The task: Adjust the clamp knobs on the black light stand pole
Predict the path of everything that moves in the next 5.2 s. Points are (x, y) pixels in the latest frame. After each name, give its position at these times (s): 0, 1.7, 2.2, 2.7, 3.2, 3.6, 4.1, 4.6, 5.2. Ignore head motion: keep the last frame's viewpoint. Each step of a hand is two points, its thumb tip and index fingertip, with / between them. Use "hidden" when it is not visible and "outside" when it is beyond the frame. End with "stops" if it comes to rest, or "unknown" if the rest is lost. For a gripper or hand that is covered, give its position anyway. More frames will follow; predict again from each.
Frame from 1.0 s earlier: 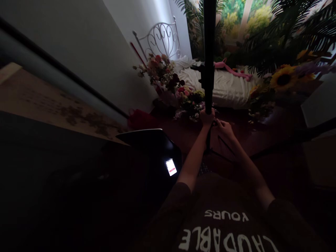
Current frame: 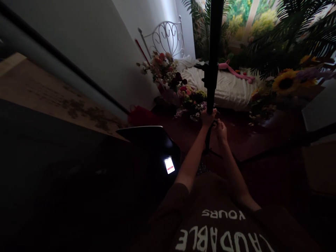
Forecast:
black light stand pole: (297, 142) hidden (315, 130) (316, 131) (316, 132) (314, 132) (305, 133) stops
right hand: (219, 119)/(216, 126) (291, 154)/(282, 156) (295, 157)/(290, 155) (282, 132)/(282, 138) (317, 108)/(317, 117) (293, 149)/(297, 146) (289, 158)/(295, 154) (293, 153)/(288, 154) (283, 159)/(288, 155)

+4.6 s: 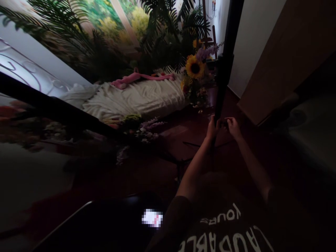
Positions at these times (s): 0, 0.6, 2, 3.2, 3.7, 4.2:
black light stand pole: (101, 129) (101, 129) (101, 129) (111, 129) (113, 130) (114, 129)
black light stand pole: (220, 99) (220, 100) (221, 108) stops
left hand: (220, 119)/(218, 117) (220, 119)/(218, 116) (187, 157)/(189, 159) (139, 136)/(142, 135) (140, 137)/(143, 135) (144, 136)/(145, 135)
right hand: (226, 118)/(225, 119) (224, 126)/(226, 121) (227, 124)/(225, 128) (156, 136)/(163, 144) (149, 136)/(159, 139) (155, 143)/(158, 141)

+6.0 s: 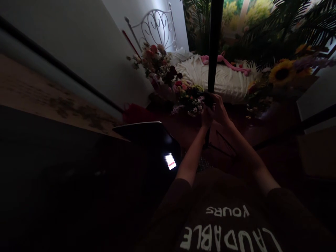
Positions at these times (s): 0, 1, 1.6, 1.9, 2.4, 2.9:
black light stand pole: (294, 130) (294, 130) (294, 130) (294, 130) (303, 119) (302, 118)
left hand: (213, 106)/(212, 105) (214, 106)/(211, 104) (214, 132)/(210, 129) (245, 137)/(244, 135) (285, 136)/(284, 132) (283, 136)/(281, 132)
right hand: (208, 106)/(208, 94) (218, 113)/(221, 112) (250, 140)/(253, 139) (278, 148)/(282, 150) (289, 141)/(294, 145) (285, 140)/(289, 145)

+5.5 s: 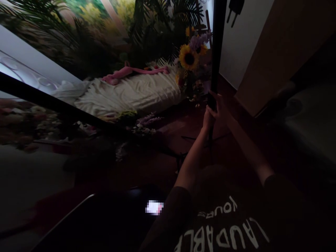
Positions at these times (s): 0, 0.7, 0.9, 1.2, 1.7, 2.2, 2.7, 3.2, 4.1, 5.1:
black light stand pole: (94, 122) (94, 122) (94, 122) (94, 122) (94, 122) (103, 125) (101, 127) (101, 125) (87, 120) (83, 125)
black light stand pole: (214, 87) (214, 91) (214, 91) (214, 92) (213, 97) stops
left hand: (216, 109)/(212, 102) (217, 108)/(212, 103) (217, 108)/(213, 104) (216, 109)/(213, 105) (162, 146)/(166, 144) (137, 130)/(138, 131) (139, 130)/(140, 132) (140, 131)/(141, 132) (113, 120)/(116, 121) (91, 107)/(98, 109)
right hand: (209, 109)/(209, 94) (221, 111)/(222, 106) (220, 111)/(219, 108) (220, 114)/(221, 110) (208, 130)/(210, 130) (177, 136)/(178, 136) (148, 131)/(149, 133) (146, 134)/(151, 135) (159, 138)/(155, 136) unknown

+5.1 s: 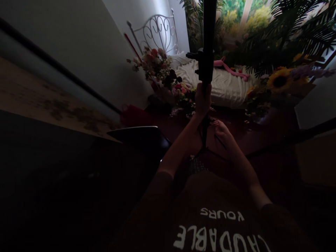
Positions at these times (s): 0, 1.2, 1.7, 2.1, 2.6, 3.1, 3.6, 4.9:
black light stand pole: (293, 139) (293, 139) (310, 130) (304, 130) (304, 129) (309, 128) (309, 131) (303, 131)
left hand: (208, 85)/(208, 87) (216, 129)/(211, 120) (274, 147)/(272, 138) (280, 147)/(277, 141) (279, 146)/(277, 142) (275, 146)/(275, 140) (277, 146)/(277, 141) (277, 146)/(277, 141)

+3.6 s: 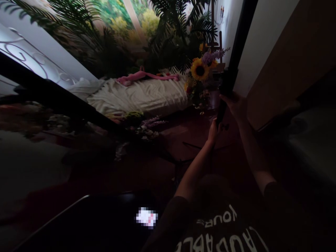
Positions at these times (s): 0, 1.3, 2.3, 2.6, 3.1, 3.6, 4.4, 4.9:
black light stand pole: (104, 122) (104, 122) (104, 122) (104, 122) (104, 122) (104, 122) (104, 122) (113, 128)
left hand: (221, 123)/(219, 119) (221, 123)/(220, 119) (222, 123)/(220, 119) (221, 123)/(220, 119) (221, 123)/(219, 119) (221, 123)/(219, 120) (172, 156)/(174, 158) (140, 138)/(145, 138)
right hand: (222, 96)/(221, 91) (226, 128)/(228, 123) (228, 124)/(227, 130) (227, 124)/(228, 129) (226, 127)/(226, 126) (225, 125)/(224, 127) (217, 139)/(217, 141) (187, 149)/(187, 147)

